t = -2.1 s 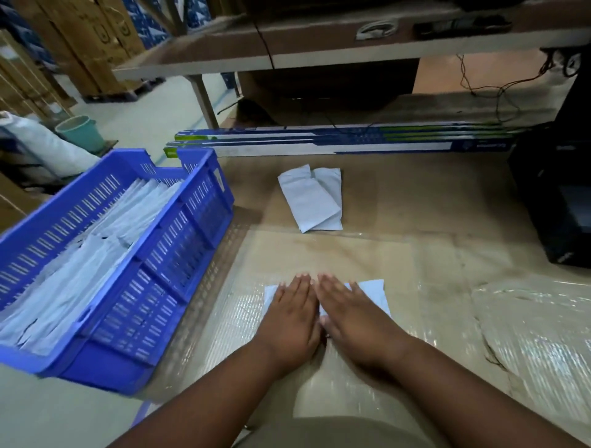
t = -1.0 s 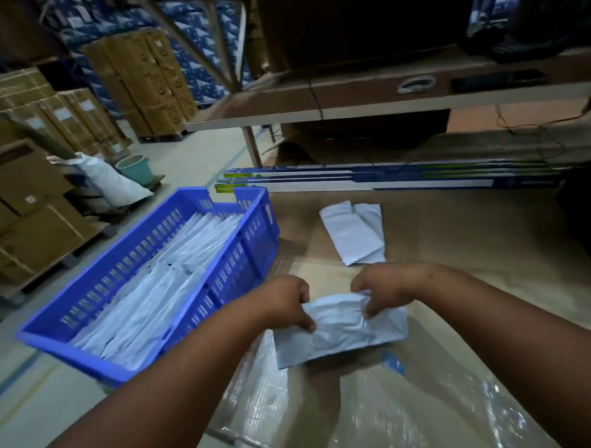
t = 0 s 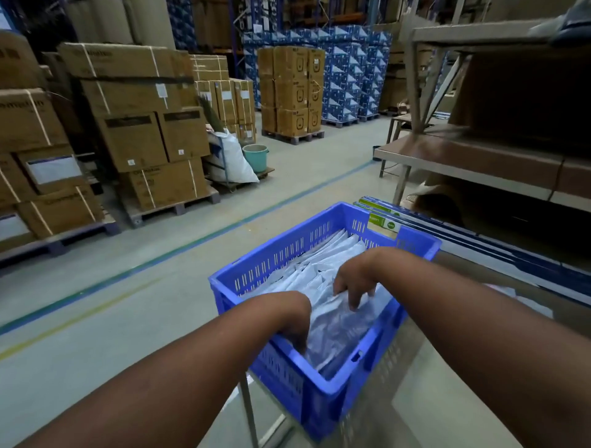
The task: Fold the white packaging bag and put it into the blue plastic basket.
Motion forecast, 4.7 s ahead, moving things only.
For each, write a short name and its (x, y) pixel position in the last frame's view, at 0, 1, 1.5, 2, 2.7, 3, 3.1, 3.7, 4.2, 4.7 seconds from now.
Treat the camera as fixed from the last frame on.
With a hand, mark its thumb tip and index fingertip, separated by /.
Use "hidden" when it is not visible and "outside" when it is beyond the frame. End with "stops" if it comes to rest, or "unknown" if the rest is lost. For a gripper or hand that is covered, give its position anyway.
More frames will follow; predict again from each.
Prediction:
white packaging bag: (342, 325) (354, 324) hidden hidden hidden hidden hidden hidden hidden hidden
white packaging bag: (501, 292) (501, 292) (501, 292) (511, 321) (508, 394) (459, 428) (457, 444) outside outside outside
white packaging bag: (534, 308) (534, 308) (534, 308) (537, 330) (567, 428) (551, 420) (543, 411) stops
left hand: (305, 352)/(292, 332) (384, 285)/(364, 267) (541, 331)/(523, 318) (513, 335)/(502, 333) (490, 408)/(488, 399) (421, 414)/(424, 418) (416, 417)/(418, 421) outside outside/(493, 427) outside/(462, 435)
right hand: (354, 309)/(339, 296) (405, 275)/(399, 266) (567, 344)/(566, 332) (525, 333)/(537, 339) (582, 437)/(569, 415) outside/(563, 407) (579, 411)/(552, 393) outside outside outside

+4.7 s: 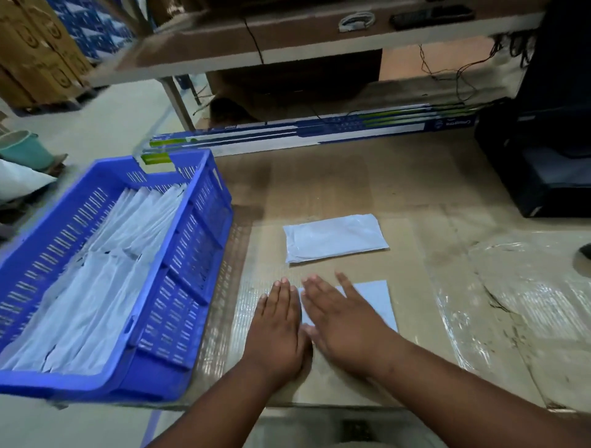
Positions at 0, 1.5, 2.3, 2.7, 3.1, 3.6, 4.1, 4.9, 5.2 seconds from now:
left hand: (302, 328)/(293, 294) (354, 324)/(338, 284) (346, 349)/(339, 304) (317, 358)/(318, 302) (299, 349)/(298, 299) (309, 324)/(313, 302) (292, 325)/(285, 287) (302, 328)/(290, 286) (320, 317)/(319, 264)
right hand: (308, 324)/(308, 292) (360, 293)/(348, 279) (345, 338)/(351, 297) (336, 341)/(349, 305) (311, 339)/(323, 297) (320, 319)/(315, 288) (354, 326)/(367, 288) (357, 323)/(361, 286) (346, 316)/(342, 272)

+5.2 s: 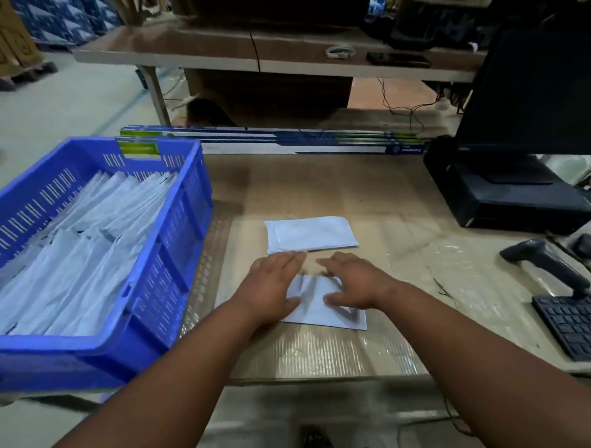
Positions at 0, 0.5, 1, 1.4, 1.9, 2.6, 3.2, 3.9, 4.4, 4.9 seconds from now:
white packaging bag: (313, 300) (314, 293) (242, 228) (106, 205) (120, 271) (124, 274) hidden hidden hidden hidden
white packaging bag: (310, 234) (310, 234) (310, 234) (310, 234) (310, 234) (310, 234) (310, 234) (310, 249) (308, 284) (313, 282)
left hand: (301, 299)/(303, 252) (302, 280)/(294, 271) (215, 229)/(201, 222) (65, 238)/(39, 238) (72, 320)/(47, 317) (97, 290)/(63, 287) (270, 223)/(259, 215) (280, 266)/(286, 246) (301, 306)/(288, 278) (324, 306)/(321, 267)
right hand: (325, 299)/(320, 262) (332, 282)/(335, 269) (260, 193)/(252, 192) (120, 151)/(113, 152) (136, 237)/(133, 235) (125, 237)/(110, 233) (300, 210)/(289, 200) (342, 255)/(333, 233) (332, 285)/(330, 257) (327, 295)/(329, 269)

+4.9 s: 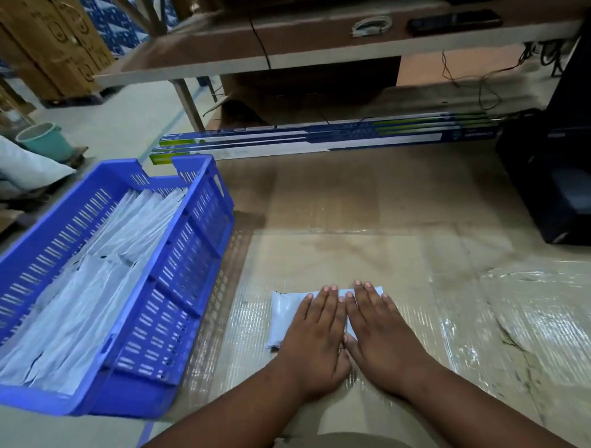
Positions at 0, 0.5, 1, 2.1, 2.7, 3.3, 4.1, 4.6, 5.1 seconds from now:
left hand: (342, 348)/(341, 298) (333, 338)/(338, 296) (327, 335)/(316, 301) (294, 354)/(287, 311) (313, 341)/(308, 299) (341, 353)/(328, 305) (327, 349)/(322, 306) (286, 334)/(264, 299) (314, 332)/(303, 297)
right hand: (347, 331)/(354, 297) (345, 329)/(352, 294) (327, 327)/(334, 294) (306, 354)/(306, 311) (324, 321)/(315, 297) (347, 336)/(341, 300) (331, 345)/(329, 306) (376, 339)/(376, 294) (333, 348)/(334, 298)

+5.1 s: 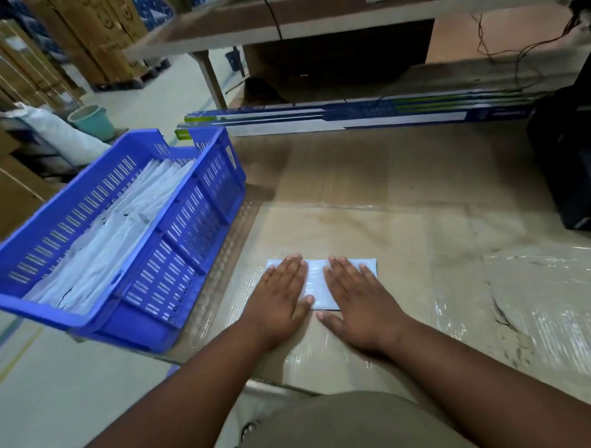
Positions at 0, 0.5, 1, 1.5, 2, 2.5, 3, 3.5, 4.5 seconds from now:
white packaging bag: (319, 284) (321, 283) (312, 278) (174, 203) (113, 240) (140, 252) (148, 267) (80, 254) hidden
blue plastic basket: (125, 238) (125, 238) (125, 238) (125, 238) (125, 238) (125, 238) (125, 238) (125, 238) (168, 225)
left hand: (307, 297)/(300, 265) (300, 301)/(299, 229) (271, 267)/(264, 260) (127, 220)/(100, 216) (70, 269)/(51, 276) (93, 298)/(73, 297) (92, 308)/(90, 304) (57, 277)/(28, 299) (119, 300)/(105, 290)
right hand: (322, 311)/(330, 267) (342, 296)/(343, 249) (343, 248)/(339, 245) (208, 139)/(197, 146) (137, 179)/(133, 187) (153, 216)/(150, 223) (177, 229)/(174, 227) (51, 291)/(95, 285) (137, 304)/(150, 298)

